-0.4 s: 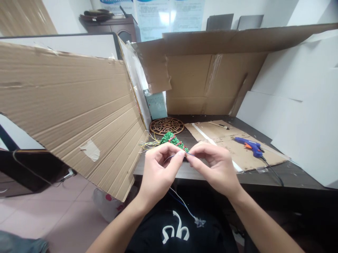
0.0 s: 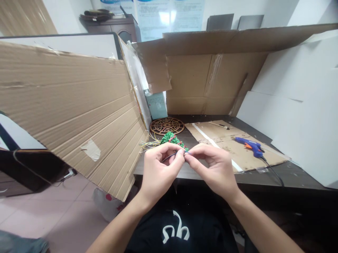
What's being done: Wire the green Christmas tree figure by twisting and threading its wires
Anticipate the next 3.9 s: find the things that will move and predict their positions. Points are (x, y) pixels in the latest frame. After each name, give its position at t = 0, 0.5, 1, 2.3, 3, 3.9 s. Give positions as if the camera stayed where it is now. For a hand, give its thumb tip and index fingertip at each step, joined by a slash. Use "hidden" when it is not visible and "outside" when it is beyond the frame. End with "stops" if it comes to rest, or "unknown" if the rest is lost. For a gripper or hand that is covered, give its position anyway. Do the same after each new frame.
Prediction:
thin wire with silver star ornament: (178, 160) (169, 193) (183, 159) (167, 189) (178, 159) (172, 184)
right hand: (187, 158)/(187, 158) (191, 160)/(187, 157) (193, 158)/(193, 162) (193, 156)/(188, 155) (192, 157)/(190, 159) (188, 151)/(183, 149)

